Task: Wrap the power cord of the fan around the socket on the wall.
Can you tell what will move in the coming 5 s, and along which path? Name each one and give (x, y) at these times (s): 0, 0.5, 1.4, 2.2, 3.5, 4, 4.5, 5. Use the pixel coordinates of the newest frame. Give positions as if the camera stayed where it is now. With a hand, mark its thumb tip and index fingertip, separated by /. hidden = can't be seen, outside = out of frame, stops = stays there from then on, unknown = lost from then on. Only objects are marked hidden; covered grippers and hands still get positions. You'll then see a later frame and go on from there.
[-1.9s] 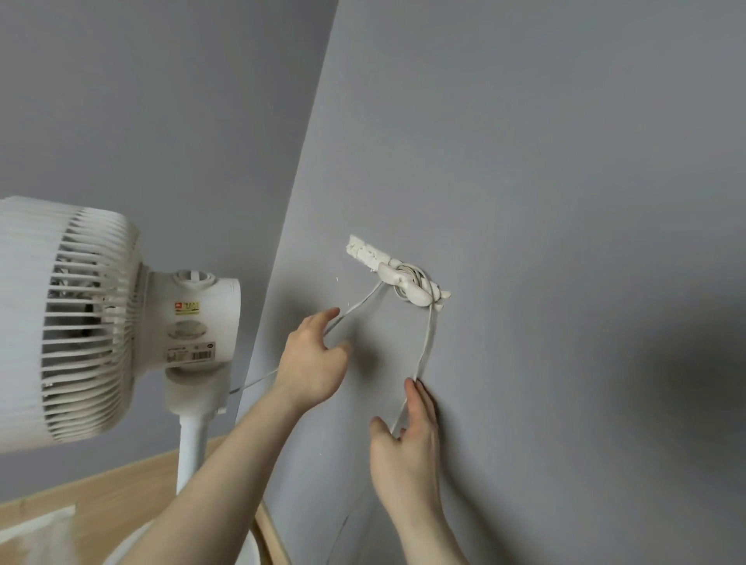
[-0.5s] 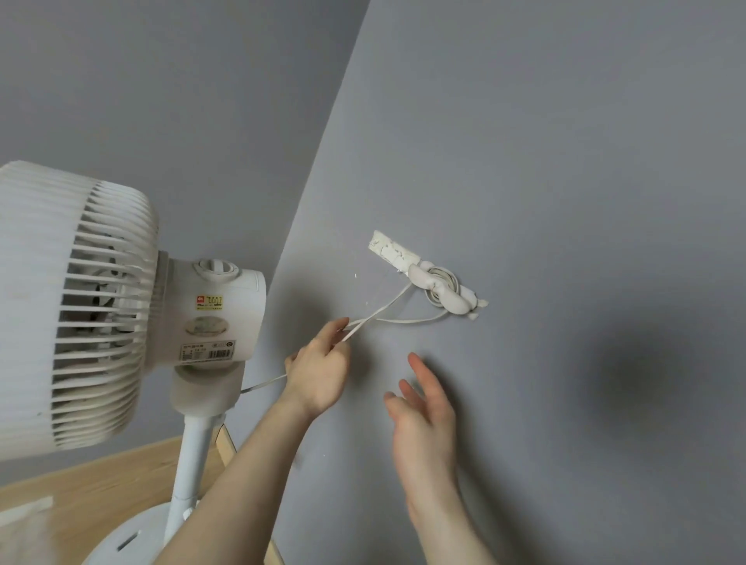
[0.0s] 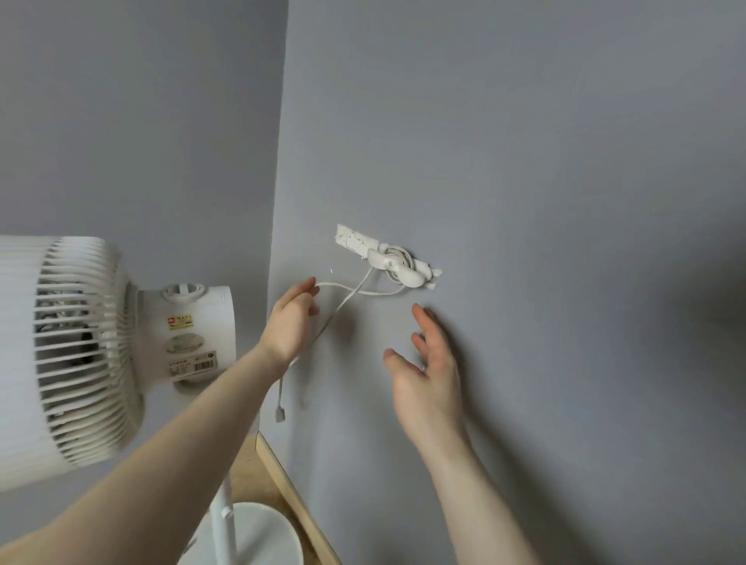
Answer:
white fan power cord with plug: (367, 292) (381, 256) (397, 229) (436, 254) (453, 299) (432, 301) (418, 293) (410, 294)
left hand: (311, 305)/(318, 284) (344, 219)/(354, 217) (385, 171)/(386, 169) (460, 210)/(451, 211) (373, 308)/(418, 254) (383, 311)/(417, 259) (340, 334)/(341, 295) (334, 324)/(351, 313)
right hand: (391, 349)/(415, 301) (408, 335)/(433, 287) (450, 320)/(470, 276) (464, 322)/(470, 288) (464, 386)/(464, 350) (403, 371)/(423, 332) (390, 368)/(411, 317) (380, 359)/(393, 318)

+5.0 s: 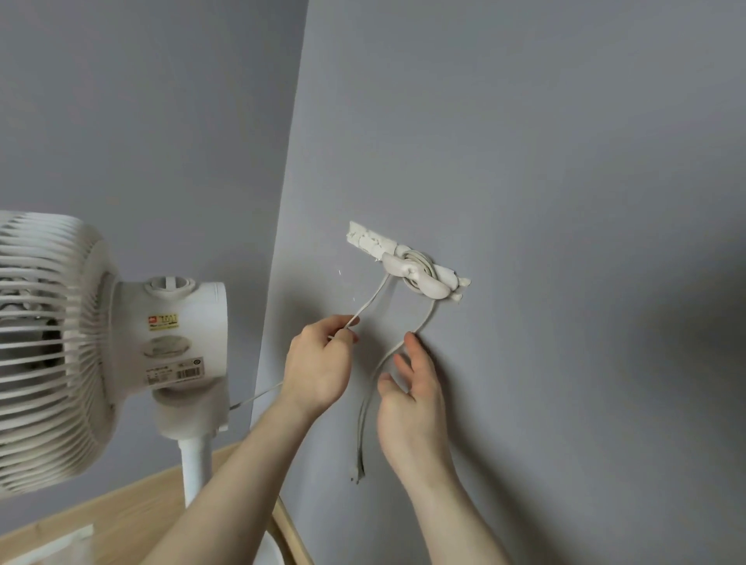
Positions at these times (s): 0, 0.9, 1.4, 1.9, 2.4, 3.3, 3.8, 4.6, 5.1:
white fan power cord with plug: (429, 305) (401, 305) (403, 300) (416, 262) (412, 251) (461, 305) (503, 273) (466, 304) (455, 299)
left hand: (341, 334)/(360, 322) (327, 336)/(344, 302) (349, 292)/(357, 271) (409, 207)/(413, 219) (395, 204)/(413, 199) (484, 257)/(477, 269) (416, 285)/(435, 234) (409, 309)/(447, 266) (368, 302)/(439, 248)
right hand: (391, 377)/(408, 330) (370, 371)/(406, 319) (404, 389)/(436, 330) (439, 366)/(478, 304) (466, 356)/(500, 296) (466, 358)/(481, 317) (522, 365)/(534, 330) (460, 415)/(470, 370) (408, 382)/(450, 332)

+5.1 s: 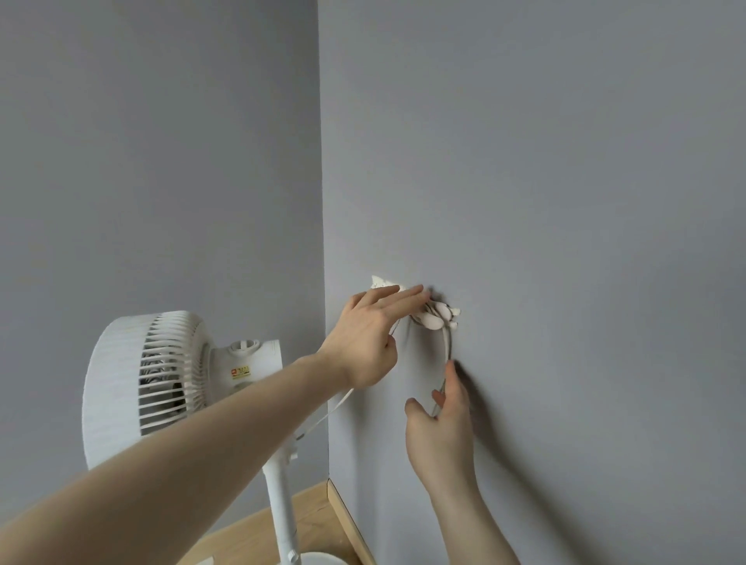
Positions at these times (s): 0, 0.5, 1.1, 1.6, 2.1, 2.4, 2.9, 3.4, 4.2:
white fan power cord with plug: (444, 326) (419, 314) (417, 326) (414, 311) (410, 302) (414, 301) (459, 299) (436, 304) (430, 300)
left hand: (373, 338)/(425, 288) (352, 358)/(364, 344) (368, 344)/(391, 334) (369, 291)/(387, 282) (382, 256)/(405, 256) (401, 261)/(424, 254) (452, 327)/(464, 322) (432, 382)/(450, 345) (416, 383)/(440, 338)
right hand: (416, 399)/(450, 354) (401, 383)/(417, 341) (386, 370)/(404, 330) (401, 378)/(421, 336) (430, 390)/(450, 344) (450, 400)/(470, 350) (476, 390)/(494, 344) (481, 388)/(497, 344) (485, 394)/(498, 350)

